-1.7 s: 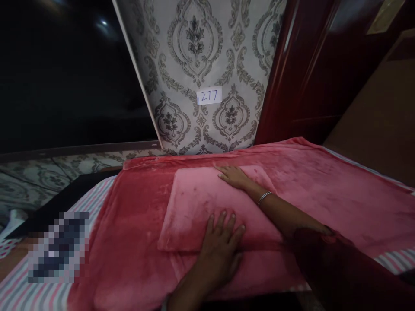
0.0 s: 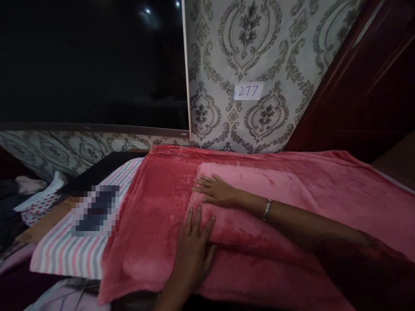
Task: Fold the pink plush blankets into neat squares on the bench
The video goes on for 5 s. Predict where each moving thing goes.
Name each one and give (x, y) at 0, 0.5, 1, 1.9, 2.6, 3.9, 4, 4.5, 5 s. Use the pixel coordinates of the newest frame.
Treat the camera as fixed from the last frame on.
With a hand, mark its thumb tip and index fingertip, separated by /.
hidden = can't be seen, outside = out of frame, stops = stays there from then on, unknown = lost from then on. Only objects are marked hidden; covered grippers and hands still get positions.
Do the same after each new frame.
left hand: (206, 241)/(213, 217) (204, 242)/(212, 218) (202, 235)/(211, 214) (320, 289)/(322, 252) (323, 287)/(323, 252) (263, 181)/(264, 172) (263, 181)/(264, 172) (272, 196)/(276, 187) (234, 172)/(233, 164)
right hand: (200, 198)/(191, 187) (201, 173)/(198, 165) (208, 176)/(205, 164) (269, 187)/(262, 174) (268, 171)/(265, 163) (268, 235)/(252, 214) stops

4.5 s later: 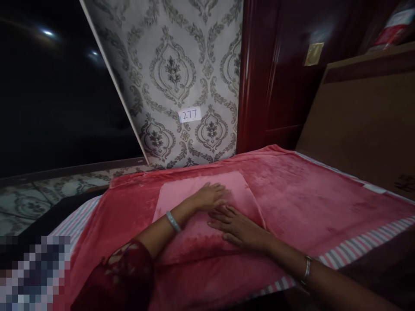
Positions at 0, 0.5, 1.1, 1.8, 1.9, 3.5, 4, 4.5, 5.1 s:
left hand: (225, 201)/(229, 191) (195, 187)/(195, 179) (197, 223)/(196, 204) (197, 275)/(196, 246) (197, 275)/(196, 246) (159, 243)/(153, 233) unknown
right hand: (220, 238)/(207, 224) (222, 239)/(209, 224) (227, 238)/(213, 226) (174, 205)/(168, 198) (174, 201)/(169, 194) (258, 233)/(251, 216) (279, 231)/(278, 228) (272, 232)/(270, 223) (274, 232)/(276, 234)

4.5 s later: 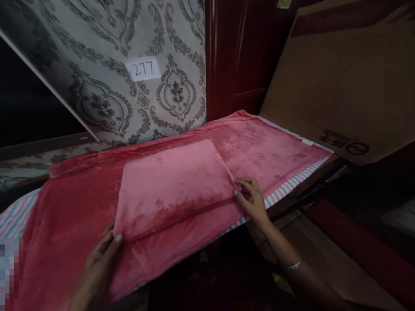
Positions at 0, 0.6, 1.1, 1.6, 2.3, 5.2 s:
folded pink plush blanket: (173, 184) (176, 184) (177, 183) (177, 183) (180, 180) (182, 157)
right hand: (234, 190)/(232, 183) (235, 189)/(237, 191) (240, 190)/(241, 190) (239, 190)/(239, 186) (236, 200)/(236, 181) (229, 161)/(226, 159)

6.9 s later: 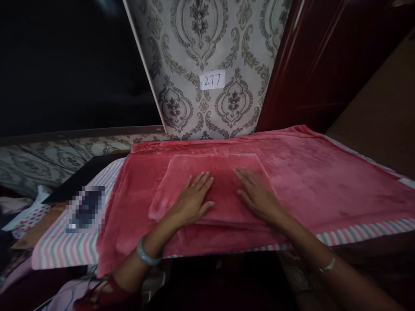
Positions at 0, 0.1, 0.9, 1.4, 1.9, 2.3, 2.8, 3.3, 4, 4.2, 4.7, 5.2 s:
left hand: (212, 203)/(214, 182) (218, 206)/(217, 184) (214, 206)/(217, 188) (214, 206)/(214, 188) (217, 166)/(214, 154) (216, 170)/(212, 159) (211, 168)/(207, 157) (191, 171)/(186, 162) (195, 177)/(191, 164) (215, 218)/(216, 195) (217, 223)/(217, 199) (186, 204)/(186, 188)
right hand: (238, 190)/(231, 173) (227, 197)/(217, 181) (233, 176)/(227, 165) (227, 214)/(216, 195) (223, 167)/(224, 155) (221, 174)/(223, 162) (224, 171)/(225, 160) (239, 173)/(240, 162) (236, 186)/(233, 170) (225, 214)/(217, 196) (224, 217)/(217, 201) (250, 207)/(244, 190)

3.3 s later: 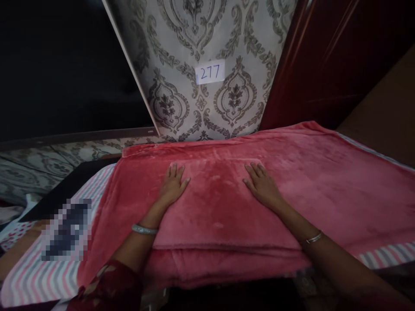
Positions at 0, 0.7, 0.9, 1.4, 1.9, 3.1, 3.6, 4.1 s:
folded pink plush blanket: (219, 203) (219, 203) (219, 203) (219, 203) (219, 203) (223, 210) (222, 205) (222, 210)
left hand: (189, 178)/(183, 168) (193, 187)/(189, 172) (218, 238)/(219, 209) (221, 243)/(220, 214) (184, 221)/(184, 201) (153, 218)/(157, 210) (159, 212)/(156, 205) (156, 210)/(161, 201)
right hand: (243, 179)/(244, 166) (242, 197)/(237, 178) (230, 234)/(220, 212) (229, 235)/(220, 216) (260, 224)/(251, 202) (286, 212)/(282, 200) (280, 211)/(281, 193) (281, 211)/(275, 194)

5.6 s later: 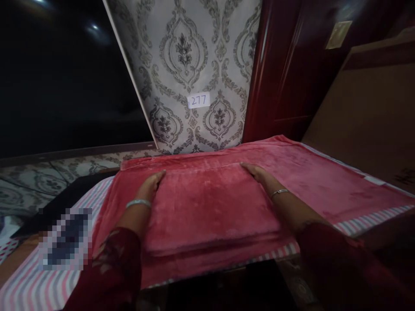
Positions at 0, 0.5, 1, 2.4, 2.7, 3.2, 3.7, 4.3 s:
left hand: (170, 169)/(168, 174) (165, 176)/(167, 180) (167, 166)/(167, 173) (149, 241)/(158, 235) (183, 205)/(176, 186) (183, 199)/(184, 188) (234, 174)/(225, 166) (182, 189)/(175, 180)

